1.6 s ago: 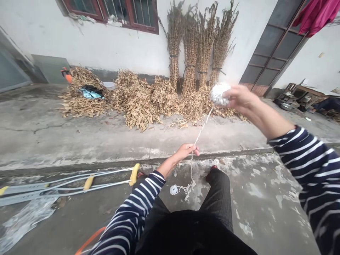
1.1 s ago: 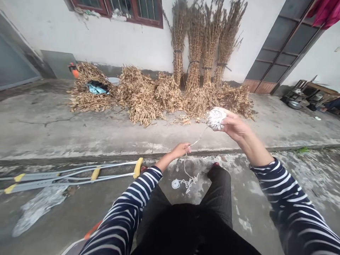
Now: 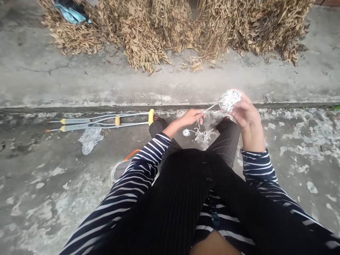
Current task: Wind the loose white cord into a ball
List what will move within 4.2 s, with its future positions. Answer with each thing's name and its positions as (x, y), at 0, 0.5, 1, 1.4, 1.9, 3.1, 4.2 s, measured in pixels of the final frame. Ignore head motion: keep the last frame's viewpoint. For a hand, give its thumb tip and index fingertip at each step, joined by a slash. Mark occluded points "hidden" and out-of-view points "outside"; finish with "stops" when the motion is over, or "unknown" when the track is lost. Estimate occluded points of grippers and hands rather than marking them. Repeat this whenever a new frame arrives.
ball of white cord: (229, 101) (233, 92) (216, 111) (214, 122) (215, 124) hidden (219, 117)
left hand: (204, 115)/(205, 120) (207, 124)/(207, 128) (209, 115)/(207, 124) (209, 111)/(208, 120) (210, 114)/(204, 121) (216, 110)/(214, 117) (212, 111)/(211, 116)
right hand: (232, 105)/(231, 90) (227, 96)/(236, 84) (216, 116)/(213, 106) (216, 129)/(208, 118) (221, 128)/(213, 113) unknown

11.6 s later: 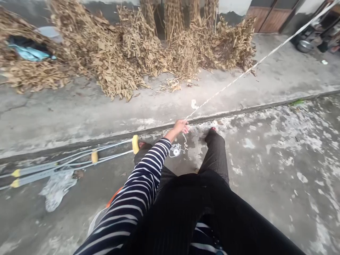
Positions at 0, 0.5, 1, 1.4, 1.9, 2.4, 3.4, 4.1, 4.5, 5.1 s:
ball of white cord: hidden hidden hidden (213, 57) (221, 67) (204, 130) (207, 129) (210, 120) (240, 94) (199, 111)
left hand: (186, 120)/(188, 124) (167, 133)/(166, 134) (179, 99)/(180, 95) (210, 67)/(212, 61) (206, 81)/(207, 87) (192, 148)/(193, 151) (202, 133)/(204, 133) (186, 152)/(186, 155) (179, 145)/(179, 148) (202, 119)/(202, 114)

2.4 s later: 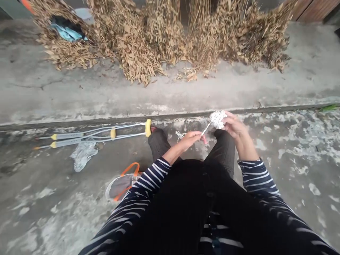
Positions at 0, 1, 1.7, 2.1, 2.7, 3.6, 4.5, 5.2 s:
ball of white cord: (218, 120) (221, 119) (226, 111) (266, 83) (218, 98) (218, 101) (203, 129) (225, 109)
left hand: (203, 136)/(203, 139) (215, 124)/(217, 124) (196, 140)/(196, 142) (191, 131)/(190, 135) (218, 108)/(218, 104) (203, 133)/(200, 138) (198, 116)/(197, 121) (206, 122)/(204, 126)
right hand: (220, 120)/(219, 111) (222, 121)/(222, 111) (226, 112)/(229, 102) (260, 90)/(271, 75) (217, 101)/(221, 85) (217, 108)/(220, 93) (207, 133)/(202, 119) (230, 112)/(226, 99)

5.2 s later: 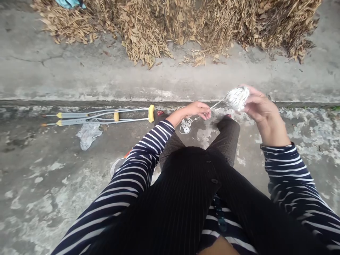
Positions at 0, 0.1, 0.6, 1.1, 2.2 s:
ball of white cord: (237, 98) (245, 89) (268, 66) (317, 31) (252, 67)
left hand: (213, 111)/(210, 116) (217, 110)/(213, 115) (224, 107)/(218, 114) (217, 112)/(213, 118) (239, 85)/(234, 93)
right hand: (242, 102)/(239, 88) (249, 94)/(249, 78) (269, 74)/(280, 52) (312, 50)/(334, 18) (256, 71)/(259, 54)

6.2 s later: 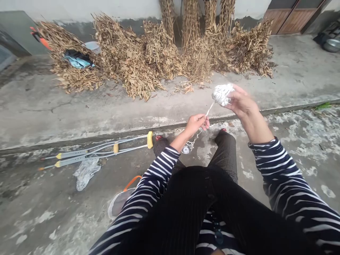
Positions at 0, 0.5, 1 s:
ball of white cord: (223, 95) (243, 104) (243, 101)
left hand: (208, 117)/(208, 122) (183, 143)/(181, 147) (189, 124)/(191, 118)
right hand: (224, 97)/(225, 86) (246, 105)/(251, 96) (244, 105)/(249, 90)

